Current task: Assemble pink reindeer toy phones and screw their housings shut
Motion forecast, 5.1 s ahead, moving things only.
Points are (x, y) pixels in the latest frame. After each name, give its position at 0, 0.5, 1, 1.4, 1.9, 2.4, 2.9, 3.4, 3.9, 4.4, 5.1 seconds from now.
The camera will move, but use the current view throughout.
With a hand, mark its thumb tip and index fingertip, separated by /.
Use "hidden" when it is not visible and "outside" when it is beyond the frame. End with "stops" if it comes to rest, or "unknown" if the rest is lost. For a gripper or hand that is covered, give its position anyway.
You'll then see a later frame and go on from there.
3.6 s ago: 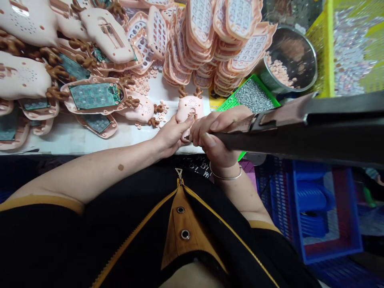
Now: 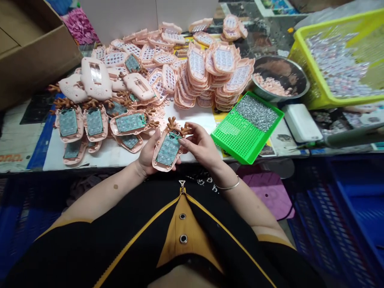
pink antlered back housing with circuit board: (167, 150) (156, 151) (160, 144) (166, 132) (170, 138) (170, 132) (174, 135) (176, 138) (183, 138) (190, 131) (178, 148)
pink keypad front housing: (223, 59) (218, 61) (218, 55) (184, 123) (189, 137) (179, 131) (180, 135) (177, 141) (183, 141) (192, 133) (179, 149)
left hand: (159, 127)/(182, 140) (147, 128)/(171, 141) (147, 127)/(171, 127) (150, 107)/(173, 114) (160, 114)/(178, 120) (177, 122)/(177, 120) (187, 130)/(183, 123) (180, 133)/(178, 128) (191, 133)/(186, 123) (198, 142)/(192, 125) (182, 152)/(181, 144)
right hand: (179, 139)/(183, 122) (217, 73)/(214, 66) (224, 81)/(215, 80) (189, 146)/(183, 146) (196, 135)/(177, 135) (175, 146)/(177, 126) (170, 154)/(175, 129) (176, 151)/(172, 139) (182, 144)/(177, 138) (193, 135)/(178, 129) (184, 149)/(188, 143)

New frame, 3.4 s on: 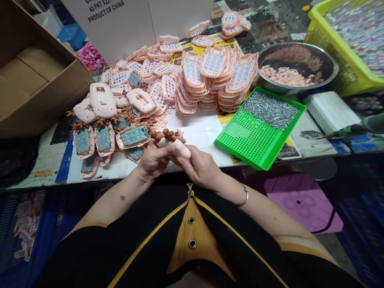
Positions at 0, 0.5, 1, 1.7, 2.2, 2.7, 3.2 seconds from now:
dark electric screwdriver: (373, 124) (373, 124) (373, 124) (373, 124) (373, 124) (373, 124) outside
pink antlered back housing with circuit board: (174, 150) (183, 148) (191, 139) (181, 156) (180, 151) (180, 152) (197, 150)
pink keypad front housing: (176, 152) (183, 150) (190, 142) (180, 158) (179, 155) (181, 156) (199, 154)
left hand: (176, 145)/(177, 138) (188, 143)/(185, 131) (199, 151)/(193, 132) (186, 160)/(185, 151) (179, 158)/(177, 143) (179, 162)/(179, 147) (205, 150)/(207, 142)
right hand: (177, 162)/(173, 149) (183, 153)/(180, 146) (193, 144)/(180, 137) (187, 158)/(191, 150) (190, 152)/(193, 148) (188, 157)/(189, 150) outside

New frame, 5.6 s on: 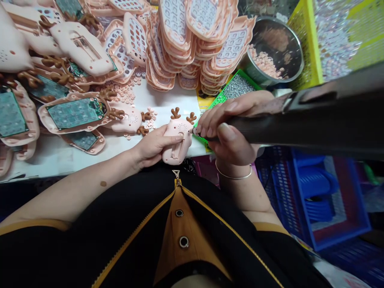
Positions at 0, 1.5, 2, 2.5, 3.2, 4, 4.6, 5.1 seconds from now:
dark electric screwdriver: hidden (316, 110) hidden hidden (289, 123) (285, 151) (278, 150) (290, 167)
pink antlered back housing with circuit board: (178, 141) (178, 139) (178, 141) (176, 143) (169, 151) (163, 157) (165, 156) hidden
pink keypad front housing: (178, 142) (178, 141) (178, 143) (177, 144) (170, 153) (164, 159) (165, 158) hidden
left hand: (187, 137)/(187, 128) (188, 135)/(185, 126) (190, 139)/(187, 130) (191, 140)/(187, 132) (184, 150)/(179, 155) (179, 163)/(171, 161) (180, 160)/(173, 152) unknown

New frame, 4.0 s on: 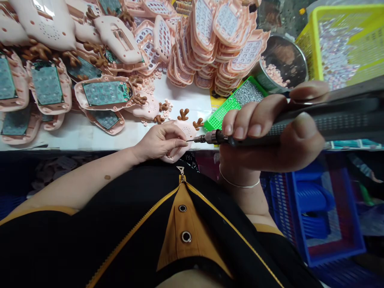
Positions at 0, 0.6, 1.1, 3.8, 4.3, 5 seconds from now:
dark electric screwdriver: (297, 124) (290, 123) (302, 133) hidden (318, 91) (302, 133)
pink antlered back housing with circuit board: (180, 139) (180, 140) hidden (191, 118) stops
pink keypad front housing: (180, 141) (180, 141) hidden (191, 120) stops
right hand: (291, 123)/(300, 96) (282, 120)/(288, 97) (295, 126)/(279, 136) unknown

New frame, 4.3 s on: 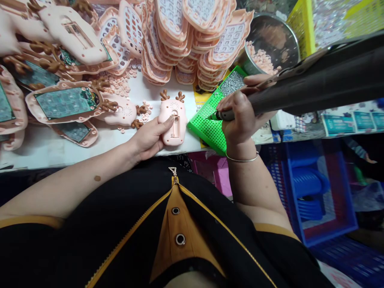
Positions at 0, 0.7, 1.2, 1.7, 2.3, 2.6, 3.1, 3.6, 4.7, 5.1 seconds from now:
dark electric screwdriver: (303, 88) (277, 152) (256, 149) (259, 145) (260, 138) (289, 165) hidden hidden hidden hidden
pink antlered back housing with circuit board: (173, 122) (171, 122) (170, 121) (171, 122) (174, 121) (165, 126) (131, 137) (118, 138) hidden hidden
pink keypad front housing: (173, 123) (171, 124) (170, 123) (171, 123) (174, 123) (165, 128) (131, 137) (118, 138) hidden hidden
pink antlered back housing with circuit board: (65, 102) (65, 102) (65, 102) (65, 102) (65, 102) (65, 102) (65, 102) (65, 102) (85, 113) (73, 121)
left hand: (175, 118)/(180, 116) (176, 117)/(179, 117) (175, 117)/(177, 118) (177, 116)/(179, 119) (179, 118)/(180, 119) (170, 122)/(171, 121) (131, 155)/(143, 136) (104, 149)/(122, 129) (94, 139)/(71, 68) outside/(82, 97)
right hand: (236, 95)/(243, 84) (219, 147)/(218, 142) (230, 148)/(223, 151) (197, 144)/(196, 136) (198, 143)/(205, 134) (270, 145)/(324, 124) (139, 166)/(143, 135) (119, 160)/(126, 144) (79, 107)/(102, 96) (145, 50)/(148, 40)

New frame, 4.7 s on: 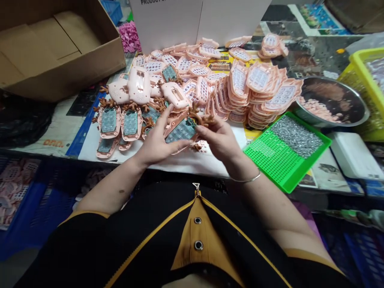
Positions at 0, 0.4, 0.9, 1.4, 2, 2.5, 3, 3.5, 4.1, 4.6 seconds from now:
pink antlered back housing with circuit board: (182, 131) (169, 135) (173, 136) (169, 132) (179, 142) (181, 138) (187, 137) (189, 150) (197, 148) (213, 139)
pink keypad front housing: (259, 78) (259, 78) (258, 72) (216, 99) (200, 148) (203, 141) (197, 138) (197, 151) (201, 145) (215, 141)
left hand: (194, 146)/(183, 108) (159, 116)/(179, 122) (163, 125)/(178, 127) (154, 116)/(181, 115) (176, 125)/(194, 118) (194, 129)/(194, 127) (209, 142)/(197, 129) (203, 140)/(201, 138) (215, 149)/(208, 135) (218, 153)/(213, 136)
right hand: (194, 128)/(195, 123) (227, 99)/(227, 94) (249, 88)/(248, 86) (222, 125)/(212, 124) (219, 137)/(184, 145) (209, 145)/(196, 132) (193, 149)/(191, 130) (201, 162)/(184, 154) (201, 155)/(191, 148) (213, 149)/(190, 142)

